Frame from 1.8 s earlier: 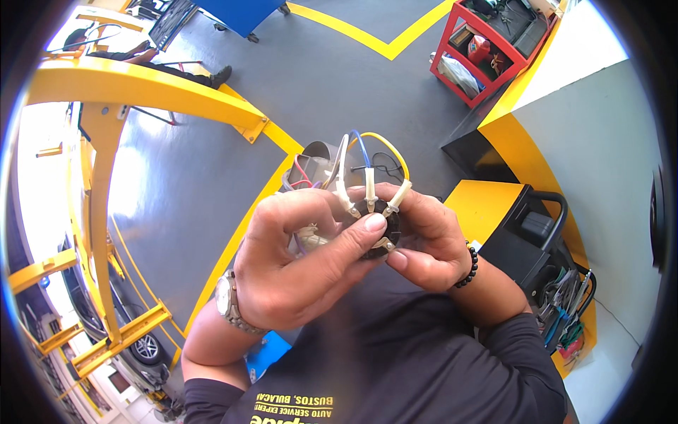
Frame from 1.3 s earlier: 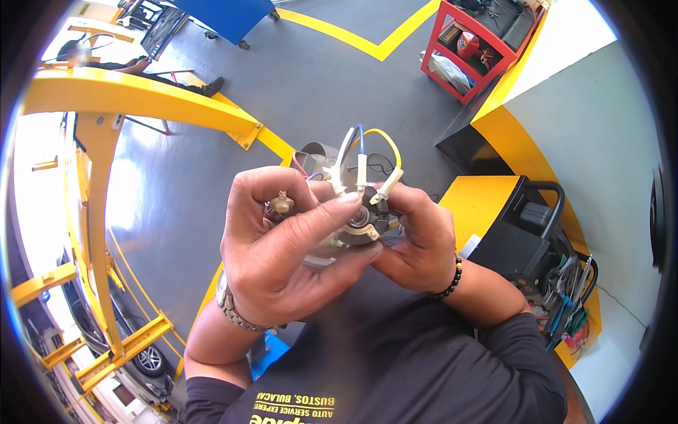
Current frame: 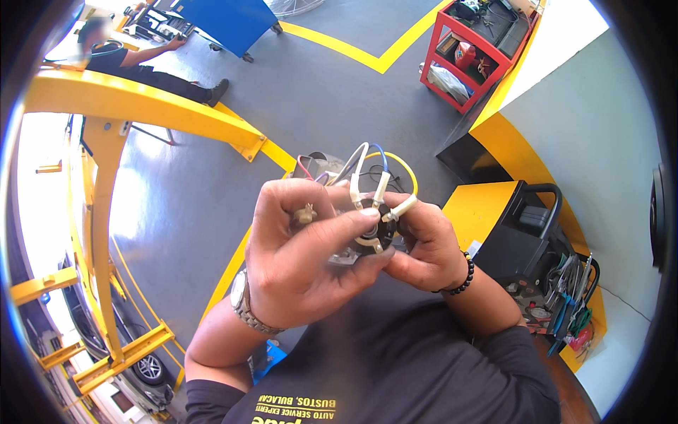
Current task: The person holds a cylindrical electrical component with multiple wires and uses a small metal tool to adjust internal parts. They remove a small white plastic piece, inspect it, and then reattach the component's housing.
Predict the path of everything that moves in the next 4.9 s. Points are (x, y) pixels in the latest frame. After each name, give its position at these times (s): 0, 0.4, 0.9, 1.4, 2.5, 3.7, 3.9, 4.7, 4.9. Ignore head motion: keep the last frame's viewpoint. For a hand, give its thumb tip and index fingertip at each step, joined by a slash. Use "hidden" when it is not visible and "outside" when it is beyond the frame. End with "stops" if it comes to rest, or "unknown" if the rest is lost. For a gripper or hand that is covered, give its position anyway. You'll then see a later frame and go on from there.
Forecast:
black round rotary switch with wires: (372, 227) (375, 235) (368, 232) (376, 242) (371, 238) (310, 174) (335, 195) (363, 233) (369, 237)
small metal contact piece with spring: (304, 215) (308, 227) (304, 233) (306, 250) (304, 247) (273, 173) (269, 161) (296, 198) (303, 204)
left hand: (378, 253)/(369, 212) (382, 261)/(369, 220) (384, 257)/(370, 216) (381, 265)/(380, 235) (383, 262)/(380, 231) (277, 175)/(287, 156) (319, 212)/(313, 176) (365, 269)/(357, 217) (373, 270)/(365, 220)
right hand: (369, 258)/(365, 196) (373, 255)/(362, 204) (359, 256)/(363, 198) (357, 260)/(357, 202) (374, 260)/(347, 193) (355, 226)/(363, 176) (339, 244)/(356, 175) (392, 233)/(341, 206) (398, 223)/(336, 206)

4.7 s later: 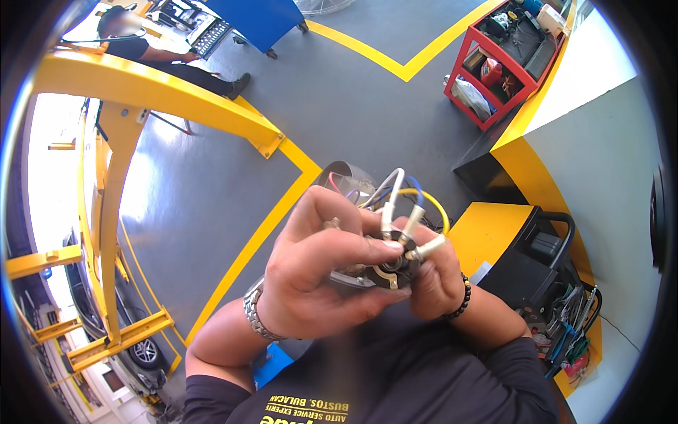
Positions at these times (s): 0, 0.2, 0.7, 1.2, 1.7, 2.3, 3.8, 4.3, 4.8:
black round rotary switch with wires: (394, 263) (399, 267) (399, 263) (404, 267) (405, 253) (409, 255) (327, 194) (357, 193) (373, 187)
small metal contact piece with spring: (332, 224) (338, 230) (339, 227) (344, 236) (352, 238) (357, 244) hidden hidden hidden
left hand: (392, 297)/(393, 251) (399, 298)/(401, 255) (399, 289)/(400, 247) (406, 294)/(407, 253) (398, 273)/(408, 242) (397, 271)/(410, 237) (280, 181)/(308, 174) (305, 169)/(337, 172) (310, 172)/(348, 166)
right hand: (423, 266)/(372, 231) (428, 256)/(367, 230) (429, 234)/(372, 247) (429, 231)/(370, 239) (435, 264)/(406, 220) (417, 268)/(405, 222) (326, 227)/(359, 191) (348, 219)/(370, 162) (370, 208)/(392, 159)

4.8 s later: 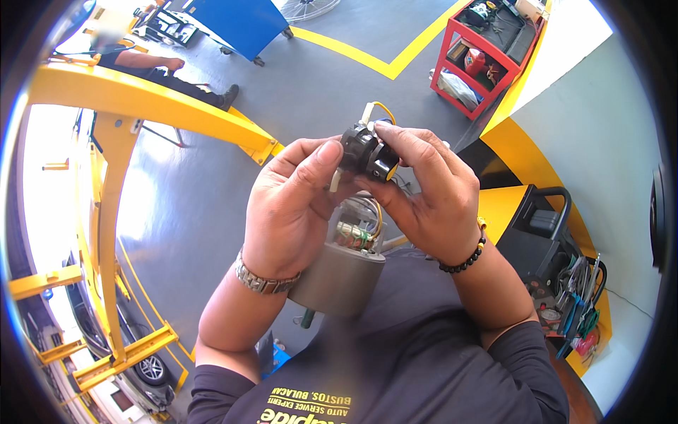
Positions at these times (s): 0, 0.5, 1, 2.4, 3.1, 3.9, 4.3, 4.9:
black round rotary switch with wires: (368, 154) (376, 165) (377, 180) (419, 226) (415, 220) (405, 232) stops
small metal contact piece with spring: hidden hidden hidden hidden (388, 228) (389, 231) (395, 232) (407, 232)
left hand: (307, 142)/(342, 136) (328, 145)/(351, 144) (344, 167)/(346, 158) (374, 227)/(378, 192) (394, 249)/(389, 207) (398, 249)/(387, 226) (393, 253)/(397, 230) (392, 249)/(398, 233)
right hand: (366, 177)/(383, 124) (375, 195)/(397, 143) (372, 205)/(396, 165) (432, 238)/(410, 199) (433, 243)/(410, 195) (413, 264)/(398, 205) (415, 263)/(399, 204) (426, 260)/(400, 199)

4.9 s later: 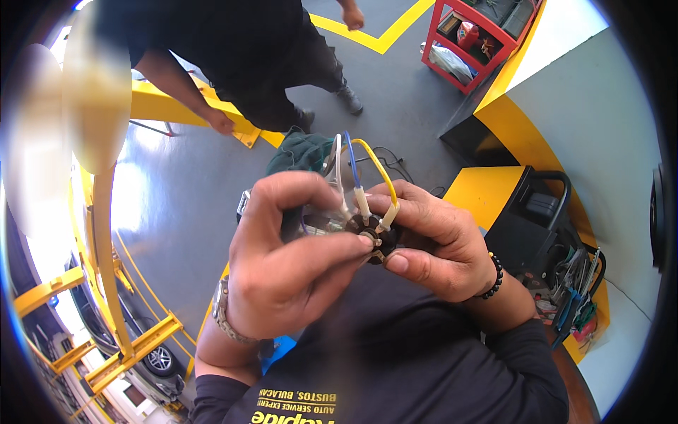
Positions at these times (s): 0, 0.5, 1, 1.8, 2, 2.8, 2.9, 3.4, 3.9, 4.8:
black round rotary switch with wires: (374, 238) (380, 233) (384, 227) (380, 234) (352, 215) (355, 199) (371, 215) (385, 224) (381, 231) (381, 236)
small metal contact piece with spring: (371, 241) (376, 237) (384, 232) (378, 243) hidden hidden hidden (373, 230) (360, 239) (350, 249)
left hand: (355, 258)/(359, 243) (368, 251)/(366, 230) (369, 248)/(377, 229) (362, 257)/(358, 206) (352, 252)/(363, 223) (329, 231)/(332, 206) (350, 238)/(359, 214) (366, 250)/(363, 214) (361, 260)/(354, 219) (354, 261)/(344, 224)
right hand: (393, 271)/(363, 202) (398, 249)/(361, 185) (392, 238)/(360, 180) (390, 255)/(360, 172) (375, 249)/(352, 172) (374, 236)/(346, 183) (389, 240)/(366, 184) (388, 253)/(380, 181) (377, 271)/(373, 194) (383, 280)/(368, 199)

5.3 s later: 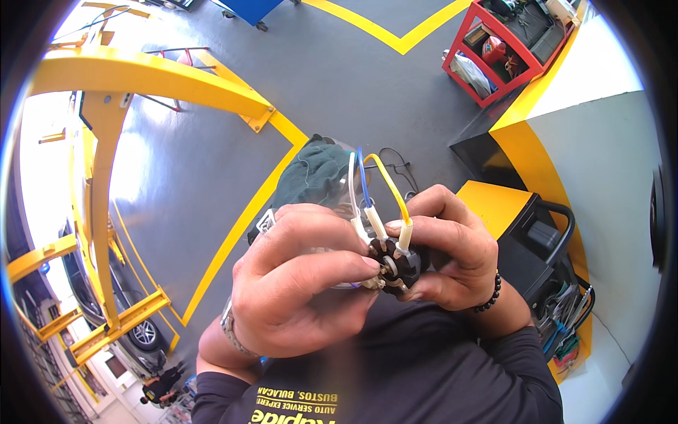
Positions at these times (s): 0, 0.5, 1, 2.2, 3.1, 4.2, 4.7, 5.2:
black round rotary switch with wires: (395, 265) (392, 268) (398, 256) (394, 239) (400, 242) (398, 228) (393, 226) (394, 232)
small metal contact piece with spring: (375, 280) (375, 284) (362, 288) (276, 256) (283, 239) (251, 253) (306, 276) (316, 266)
left hand: (377, 294)/(363, 264) (358, 285)/(370, 270) (366, 294)/(353, 270) (249, 275)/(275, 223) (259, 260)/(284, 214) (211, 272)/(250, 227) (321, 301)/(305, 258) (331, 285)/(310, 249)
right hand: (397, 308)/(388, 225) (403, 301)/(385, 230) (415, 294)/(388, 221) (416, 274)/(384, 204) (425, 247)/(383, 207) (426, 250)/(386, 190) (417, 246)/(386, 186) (421, 250)/(388, 195)

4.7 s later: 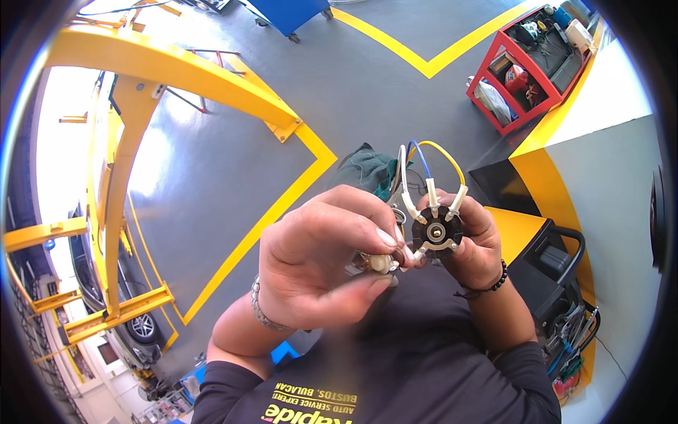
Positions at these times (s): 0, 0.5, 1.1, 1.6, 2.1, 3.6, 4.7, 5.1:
black round rotary switch with wires: (436, 231) (437, 237) (425, 240) (423, 236) (439, 223) hidden (437, 236) (434, 244)
small metal contact piece with spring: (376, 262) (382, 256) (337, 201) hidden hidden hidden hidden hidden
left hand: (383, 288)/(380, 244) (391, 274)/(381, 238) (298, 206)/(340, 161) (380, 248)/(405, 232) (389, 233)/(422, 221) (387, 233)/(405, 228) (408, 229)/(435, 225) (395, 237)/(419, 238)
right hand: (457, 250)/(432, 196) (459, 254)/(433, 204) (444, 259)/(424, 214) (441, 252)/(422, 205) (455, 234)/(425, 188) (445, 236)/(416, 201) (450, 250)/(425, 206) (447, 260)/(424, 210)

